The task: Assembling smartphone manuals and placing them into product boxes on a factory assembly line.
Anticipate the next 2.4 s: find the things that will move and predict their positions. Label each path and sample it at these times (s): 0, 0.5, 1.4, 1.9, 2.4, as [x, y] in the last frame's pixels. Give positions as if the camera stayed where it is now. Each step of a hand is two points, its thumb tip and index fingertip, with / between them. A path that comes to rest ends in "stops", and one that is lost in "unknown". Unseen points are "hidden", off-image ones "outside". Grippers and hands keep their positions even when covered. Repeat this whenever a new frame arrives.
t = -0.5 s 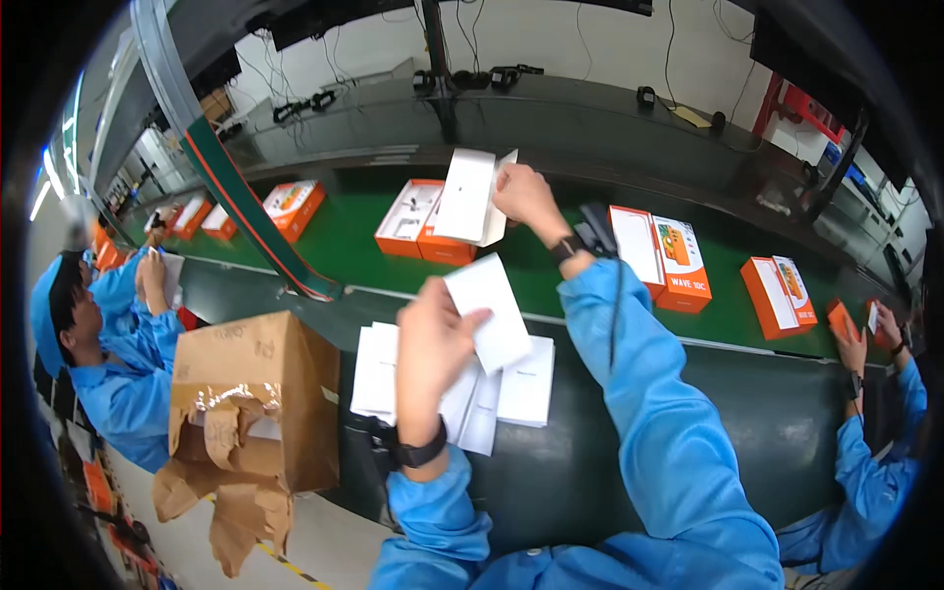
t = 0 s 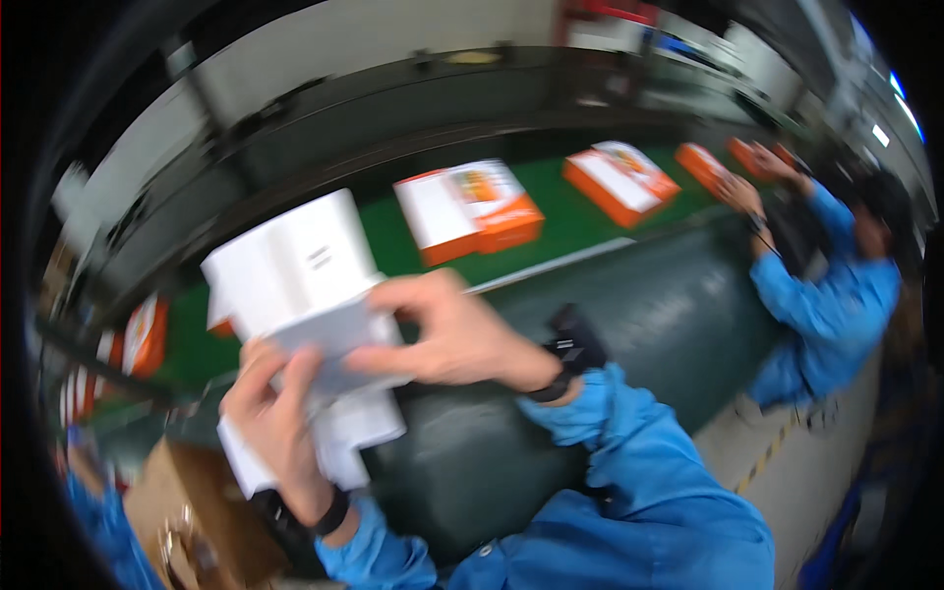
white manual booklet: [333, 348] [372, 339] [184, 399] [125, 460] hidden
white folding cardboard sleeve: [295, 277] [334, 259] [143, 322] [98, 413] [105, 456]
left hand: [300, 349]/[294, 350] [298, 331]/[264, 284] [107, 454]/[110, 329] [91, 453]/[79, 395] [108, 452]/[87, 430]
right hand: [354, 355]/[346, 320] [378, 342]/[360, 334] [188, 400]/[192, 374] [136, 465]/[124, 436] [109, 496]/[115, 435]

